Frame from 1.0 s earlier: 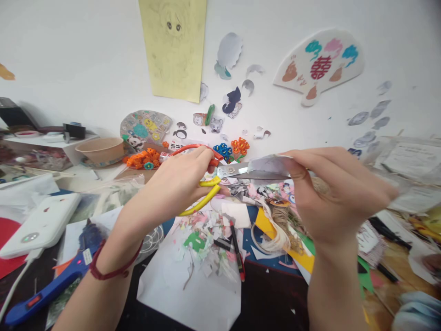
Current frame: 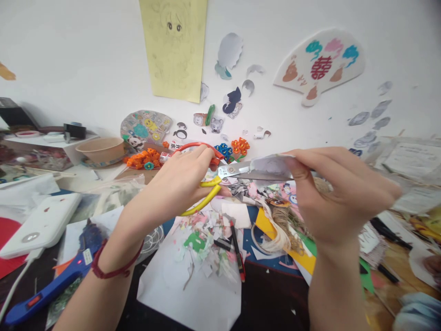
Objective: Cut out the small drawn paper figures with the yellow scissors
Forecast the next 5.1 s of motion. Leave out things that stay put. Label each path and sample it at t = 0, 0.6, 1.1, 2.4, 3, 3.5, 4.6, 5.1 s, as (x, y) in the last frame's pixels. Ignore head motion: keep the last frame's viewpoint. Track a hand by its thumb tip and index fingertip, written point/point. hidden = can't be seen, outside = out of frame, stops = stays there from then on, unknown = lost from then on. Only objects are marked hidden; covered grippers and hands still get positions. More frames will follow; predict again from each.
scissors with yellow and red handles: (225, 171) (225, 172) (225, 171) (224, 172) (229, 140) (235, 148) (234, 143) (229, 141)
small white paper with a drawn figure: (271, 167) (272, 167) (272, 167) (273, 167) (264, 178) (261, 180) (259, 177) (267, 175)
left hand: (221, 183)/(210, 173) (218, 184)/(210, 174) (218, 185)/(210, 175) (220, 185)/(210, 172) (252, 177)/(230, 170) (249, 185)/(236, 176) (252, 180)/(234, 171) (242, 168)/(232, 169)
right hand: (298, 158)/(281, 161) (296, 160)/(279, 160) (297, 159)/(280, 160) (296, 160)/(281, 159) (279, 163)/(279, 164) (277, 164)/(275, 169) (276, 162)/(273, 165) (286, 158)/(284, 161)

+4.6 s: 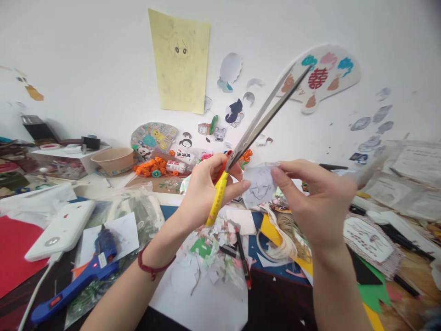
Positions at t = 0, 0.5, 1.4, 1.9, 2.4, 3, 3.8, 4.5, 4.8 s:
scissors with yellow and red handles: (236, 154) (232, 152) (232, 153) (213, 153) (224, 170) (233, 167) (235, 170) (229, 154) (215, 144)
small white paper with a drawn figure: (260, 184) (267, 182) (261, 182) (280, 169) (292, 162) (282, 163) (282, 166) (250, 191) (247, 183)
left hand: (254, 187)/(238, 179) (245, 176)/(235, 178) (246, 181)/(235, 177) (218, 169)/(206, 167) (225, 188)/(209, 177) (237, 183)/(218, 176) (242, 185)/(221, 176) (245, 178)/(232, 175) (237, 170)/(221, 170)
right hand: (275, 170)/(272, 173) (283, 167)/(282, 170) (278, 170)/(275, 171) (300, 162)/(298, 165) (312, 159)/(309, 164) (305, 160)/(303, 164) (301, 162)/(297, 160) (260, 178)/(259, 178) (261, 177)/(255, 170)

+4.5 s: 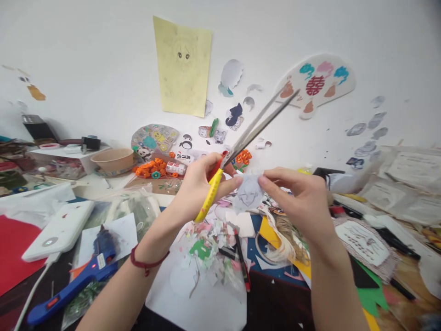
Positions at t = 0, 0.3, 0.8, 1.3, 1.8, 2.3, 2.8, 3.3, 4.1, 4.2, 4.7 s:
scissors with yellow and red handles: (230, 156) (216, 147) (207, 142) (233, 164) stops
small white paper with a drawn figure: (249, 192) (247, 185) (245, 176) (284, 148) (272, 156) stops
left hand: (245, 180)/(232, 177) (237, 172)/(222, 172) (234, 160)/(220, 168) (233, 180)/(221, 173) (235, 180)/(222, 170) (233, 179)/(222, 168) (236, 178)/(221, 169) (234, 179)/(221, 169) (234, 179)/(224, 167) (233, 180)/(222, 168) (236, 179)/(221, 171)
right hand: (260, 180)/(258, 180) (260, 179)/(254, 173) (254, 186)/(257, 190) (280, 165)/(284, 169) (275, 170)/(278, 173) (277, 170)/(278, 172) (275, 170)/(277, 174) (275, 170)/(278, 175) (275, 170)/(278, 175) (275, 170)/(278, 176) (277, 170)/(282, 178)

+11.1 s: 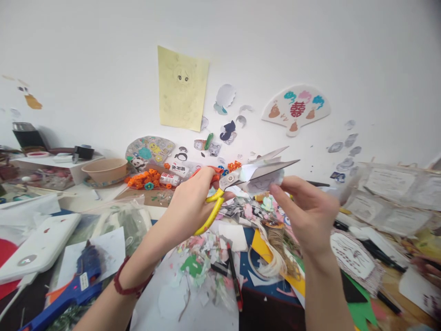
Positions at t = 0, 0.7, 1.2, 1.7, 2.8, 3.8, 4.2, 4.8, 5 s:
small white paper with a drawn figure: (265, 175) (268, 175) (274, 178) (270, 178) (266, 180) (274, 184) stops
right hand: (272, 188)/(274, 192) (276, 187)/(278, 190) (283, 186)/(284, 186) (279, 188)/(283, 191) (277, 190)/(279, 192) (288, 189)/(291, 190) stops

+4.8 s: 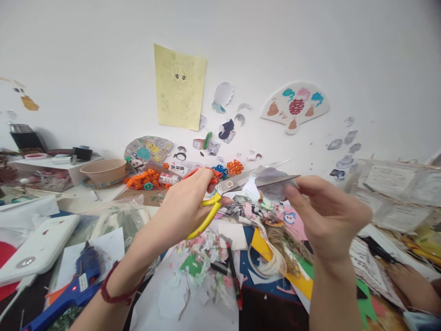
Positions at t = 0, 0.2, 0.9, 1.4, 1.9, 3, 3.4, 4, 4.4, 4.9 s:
small white paper with a drawn figure: (272, 182) (271, 182) (258, 181) (257, 180) (262, 178) (268, 181) (270, 181) (268, 183) (268, 185) (270, 187)
left hand: (229, 196)/(208, 193) (228, 195)/(209, 193) (226, 187)/(208, 188) (222, 187)/(206, 189) (221, 190)/(206, 190) (222, 192)/(207, 192) (222, 191)/(207, 193) (225, 197)/(213, 189) stops
right hand: (285, 188)/(288, 189) (285, 188)/(288, 189) (265, 192)/(268, 196) (262, 193)/(267, 197) (268, 191)/(273, 197) (277, 192)/(281, 197) (281, 190)/(286, 196) (279, 191)/(283, 196) (278, 192)/(281, 199) (283, 192)/(286, 197)

